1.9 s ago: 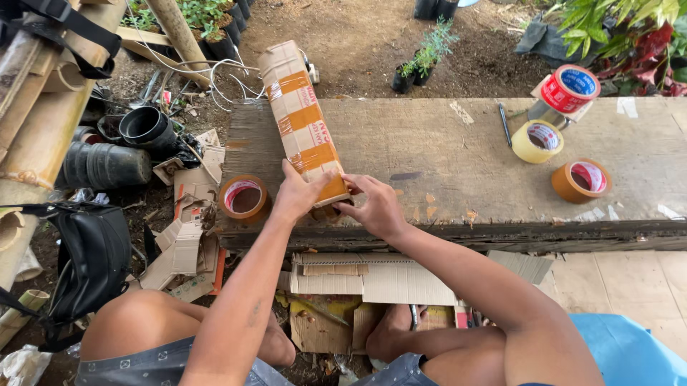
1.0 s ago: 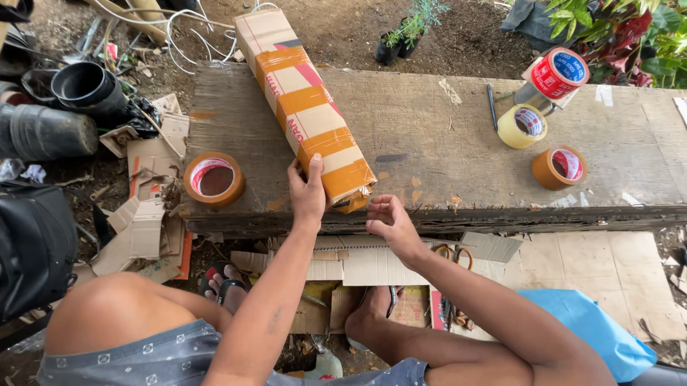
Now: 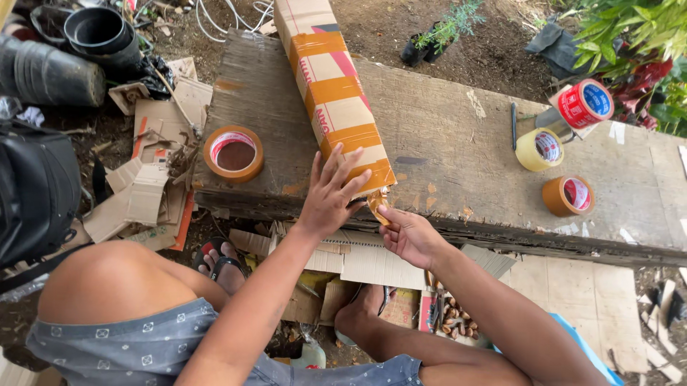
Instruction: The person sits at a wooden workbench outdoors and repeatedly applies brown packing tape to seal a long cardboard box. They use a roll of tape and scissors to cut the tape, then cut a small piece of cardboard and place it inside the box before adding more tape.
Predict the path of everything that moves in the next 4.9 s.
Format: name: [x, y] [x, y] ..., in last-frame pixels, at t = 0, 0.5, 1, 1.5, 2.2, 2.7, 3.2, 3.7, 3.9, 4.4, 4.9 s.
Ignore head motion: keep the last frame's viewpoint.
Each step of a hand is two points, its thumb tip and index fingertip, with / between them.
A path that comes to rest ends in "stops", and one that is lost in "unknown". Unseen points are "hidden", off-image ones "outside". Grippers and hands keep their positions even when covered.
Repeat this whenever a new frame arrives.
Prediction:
long taped cardboard box: [333, 94] [326, 94] [327, 88] [332, 95] [339, 92] [365, 94] [344, 105] [361, 23] [321, 56] [288, 154] [284, 155]
brown packing tape roll: [234, 154] [234, 154] [234, 154] [234, 154] [234, 154] [234, 154] [234, 154] [252, 160] [243, 174] [418, 214] [439, 184]
left hand: [364, 206]/[369, 175] [369, 206]/[372, 181] [371, 210]/[380, 183] [369, 209]/[367, 189] [368, 210]/[366, 172] [359, 216]/[372, 167] [317, 163]/[392, 169] [395, 111]/[470, 50] [393, 105]/[439, 6] [365, 183]/[388, 114] [402, 181]/[437, 148]
right hand: [384, 208]/[384, 214] [393, 186]/[395, 198] [394, 191]/[401, 187] [379, 176]/[380, 168] [375, 155]/[378, 128] [413, 178]/[414, 157] [450, 180]/[455, 187] [257, 172]/[293, 200] [256, 167]/[276, 191] [419, 245]/[426, 216] [437, 218]/[450, 182]

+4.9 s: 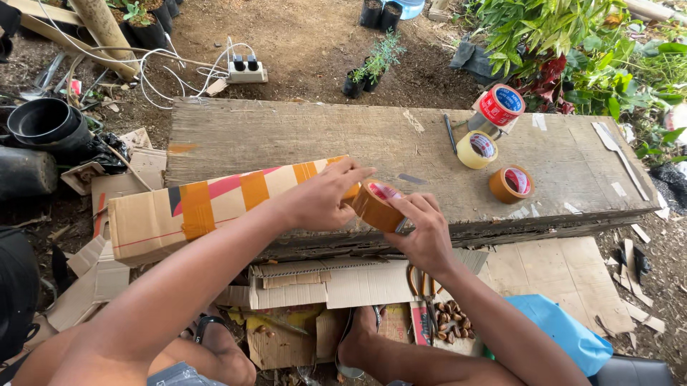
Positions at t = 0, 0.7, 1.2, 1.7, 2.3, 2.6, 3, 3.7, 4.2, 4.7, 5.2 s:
long taped cardboard box: [236, 207] [236, 207] [236, 207] [236, 207] [236, 207] [236, 207] [236, 207] [236, 207] [236, 207] [239, 210] [244, 195]
brown packing tape roll: [379, 205] [378, 206] [379, 205] [374, 253] [378, 246] [367, 242] [358, 244] [356, 234] [356, 234] [354, 235] [352, 240]
left hand: [346, 209]/[370, 174] [361, 196]/[364, 188] [356, 189]/[355, 185] [334, 168]/[333, 165] [325, 165]/[325, 153] [336, 159]/[333, 145] [341, 153]/[342, 133] [338, 150]/[334, 131] [338, 164]/[342, 139] [327, 214]/[348, 158] [332, 212]/[362, 187]
right hand: [386, 235]/[388, 200] [376, 231]/[383, 195] [367, 225]/[380, 192] [358, 268]/[365, 250] [366, 252]/[369, 247] [362, 246]/[361, 242] [360, 238]/[351, 237] [361, 221]/[350, 227] [361, 221]/[350, 225] [359, 226]/[351, 233] [356, 232]/[348, 235]

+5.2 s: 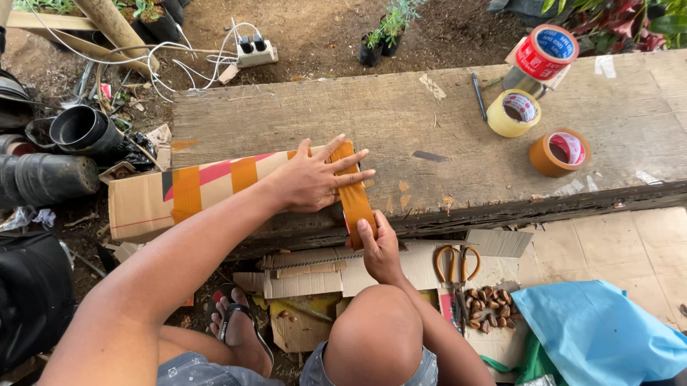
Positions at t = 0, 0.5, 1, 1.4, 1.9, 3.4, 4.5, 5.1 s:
long taped cardboard box: [234, 191] [233, 195] [241, 151] [247, 153] [253, 176] [253, 157] [254, 138] [263, 145]
brown packing tape roll: [361, 227] [373, 216] [366, 140] [365, 194] [374, 215] [374, 202] [375, 121] [375, 193]
left hand: [337, 199]/[368, 168] [343, 179]/[350, 134] [351, 179]/[336, 113] [350, 175]/[339, 111] [356, 187]/[343, 126] [352, 162]/[351, 114] [356, 167]/[343, 104] [360, 153]/[345, 102]
right hand: [363, 220]/[356, 223] [381, 214]/[372, 213] [379, 130]/[367, 137] [374, 183]/[361, 187] [383, 206]/[371, 205] [380, 190]/[370, 198] [387, 112]/[376, 113] [388, 176]/[373, 186]

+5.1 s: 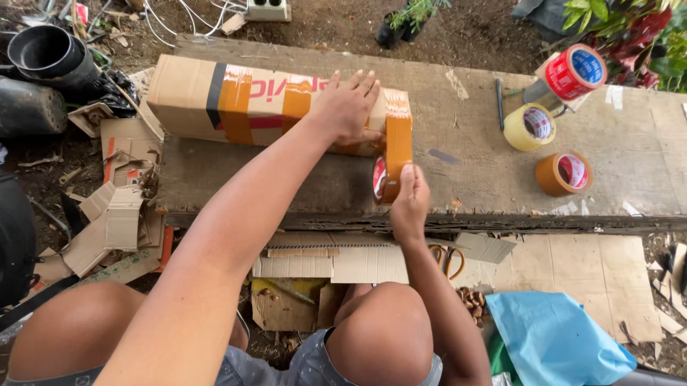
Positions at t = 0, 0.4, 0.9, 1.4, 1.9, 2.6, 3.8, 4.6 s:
long taped cardboard box: [277, 105] [279, 102] [277, 103] [277, 103] [277, 103] [284, 111] [343, 81] [333, 75]
brown packing tape roll: [392, 180] [390, 184] [385, 189] [400, 194] [398, 193] [313, 257] [221, 160] [350, 189]
small grey cutter blade: [444, 157] [444, 157] [444, 157] [441, 152] [414, 148] hidden hidden hidden
left hand: [382, 134]/[376, 75] [378, 132]/[419, 118] [396, 189]/[387, 145] [408, 187]/[406, 162] [405, 182]/[403, 161] [333, 273]/[330, 249] [245, 160]/[241, 120] [315, 250]/[343, 179]
right hand: [410, 165]/[391, 172] [404, 177]/[388, 177] [426, 158]/[413, 163] [442, 151]/[447, 148] [425, 151]/[414, 149] [386, 158]/[385, 92] [367, 138]/[393, 124] [348, 172]/[342, 140]

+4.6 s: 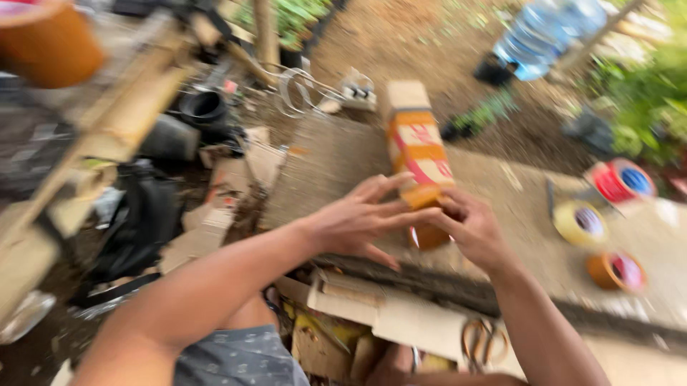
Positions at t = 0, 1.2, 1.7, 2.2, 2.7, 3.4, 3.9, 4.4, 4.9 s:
brown packing tape roll: [428, 228] [535, 248] stops
orange-handled scissors: [483, 348] [475, 348] [510, 346] [482, 277] [442, 180] [387, 213] [512, 173] [471, 187] [411, 192]
plain cardboard piece: [182, 249] [182, 249] [182, 249] [194, 236] [203, 225] [219, 228] [349, 151] [409, 166] [342, 113]
left hand: [395, 271]/[434, 213] [330, 335]/[365, 335] [351, 279]/[351, 277] [218, 186]/[215, 183] [202, 247]/[184, 230] [219, 266]/[218, 258] [344, 139]/[345, 151] [339, 111]/[349, 125] [316, 129]/[318, 126]
right hand: [430, 214]/[425, 193] [473, 351]/[475, 346] [502, 338]/[509, 335] [475, 226]/[479, 222] [446, 200]/[461, 172] [399, 199]/[381, 212] [481, 182]/[493, 178] [426, 203]/[452, 196] [403, 192]/[389, 211]

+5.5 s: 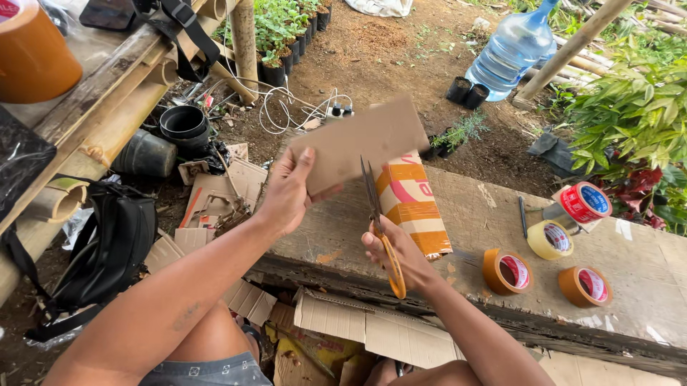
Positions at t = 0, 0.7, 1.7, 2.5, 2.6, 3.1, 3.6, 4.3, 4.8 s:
orange-handled scissors: [379, 227] [391, 228] [400, 231] [398, 233] [394, 229] [392, 209] [427, 208] [378, 244] [378, 241]
plain cardboard piece: [357, 145] [370, 160] [387, 164] [356, 203] [352, 203] [320, 250] [361, 204] [329, 170] [341, 187]
small cardboard offcut: hidden hidden hidden [419, 182] [414, 179] [356, 221] stops
left hand: [308, 150]/[321, 145] [319, 154]/[332, 150] [335, 169]/[341, 164] [352, 198]/[352, 198] [348, 200]/[350, 198] [314, 243]/[319, 213] [348, 201]/[356, 185] [326, 174]/[333, 166] [338, 189]/[349, 177]
right hand: [366, 232]/[374, 242] [376, 228]/[382, 242] [382, 229]/[397, 248] [386, 228]/[397, 253] [380, 225]/[388, 249] [363, 219]/[372, 228] [392, 208]/[403, 209] [367, 247]/[370, 250] [370, 243]/[368, 252]

